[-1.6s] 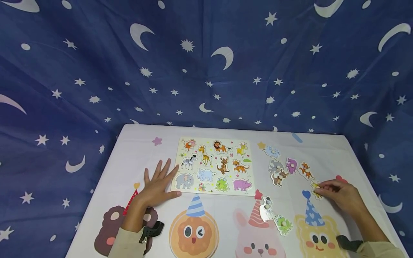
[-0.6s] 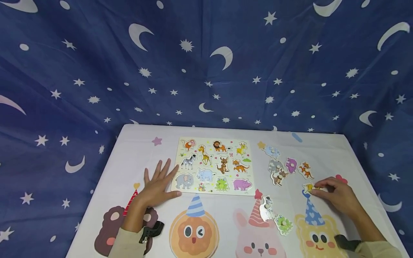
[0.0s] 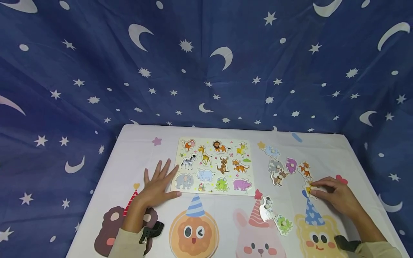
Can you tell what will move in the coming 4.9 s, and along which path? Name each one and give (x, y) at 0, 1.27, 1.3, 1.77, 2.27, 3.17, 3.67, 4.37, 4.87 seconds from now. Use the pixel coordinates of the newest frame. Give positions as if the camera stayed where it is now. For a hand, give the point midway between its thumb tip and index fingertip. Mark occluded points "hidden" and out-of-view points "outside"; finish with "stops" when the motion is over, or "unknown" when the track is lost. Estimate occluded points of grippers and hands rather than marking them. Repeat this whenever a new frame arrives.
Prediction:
yellow rabbit puzzle piece: (310, 189) (303, 183) (302, 182) (278, 172) (258, 162) (242, 151) stops
right hand: (309, 187) (303, 181) (302, 181) (279, 171) (258, 161) (241, 148) stops

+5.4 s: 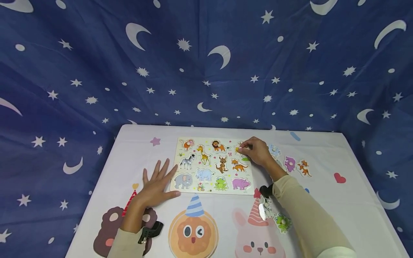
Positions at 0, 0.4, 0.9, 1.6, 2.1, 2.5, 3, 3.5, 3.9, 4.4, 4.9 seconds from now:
zebra puzzle piece: (266, 209) (266, 209) (266, 209) (266, 209) (266, 209) (266, 209) (266, 209) (264, 205) (248, 197) (219, 186) (203, 175)
right hand: (239, 149) (242, 147) (253, 169) (264, 202) (264, 208) (263, 207) (263, 207) (263, 201) (248, 195) (220, 184) (204, 173)

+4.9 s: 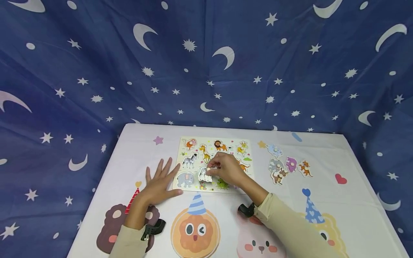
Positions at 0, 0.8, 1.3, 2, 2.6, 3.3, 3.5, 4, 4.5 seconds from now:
zebra puzzle piece: (205, 174) (192, 164) (189, 162) stops
right hand: (206, 172) (193, 161) (190, 160) (189, 160) (189, 160) (202, 150) (221, 147) (262, 149) (279, 163)

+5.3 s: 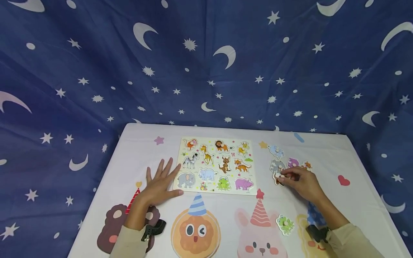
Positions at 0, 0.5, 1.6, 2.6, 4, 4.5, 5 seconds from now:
brown kangaroo puzzle piece: (281, 177) (280, 178) (271, 180) (244, 172) (226, 167) stops
right hand: (279, 177) (280, 178) (270, 179) (242, 171) (224, 165) stops

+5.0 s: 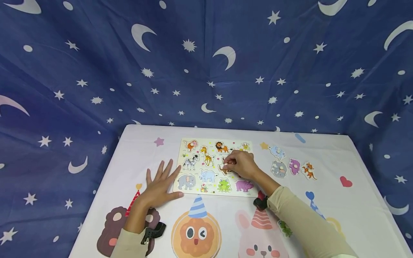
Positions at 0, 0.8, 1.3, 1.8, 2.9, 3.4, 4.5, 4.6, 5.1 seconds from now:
orange tiger puzzle piece: (310, 171) (310, 171) (310, 171) hidden (309, 172) (309, 171) (303, 170) (299, 169) (276, 171)
right hand: (223, 167) (223, 166) (238, 157) (274, 153) (309, 167) (308, 170) (302, 169) (299, 169) (276, 171)

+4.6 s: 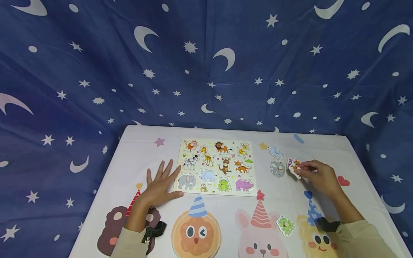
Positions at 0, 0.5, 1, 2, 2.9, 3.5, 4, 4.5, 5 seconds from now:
orange tiger puzzle piece: (297, 168) (275, 170) (263, 171) (246, 168) (243, 167) stops
right hand: (297, 168) (275, 171) (261, 172) (244, 169) (240, 168) stops

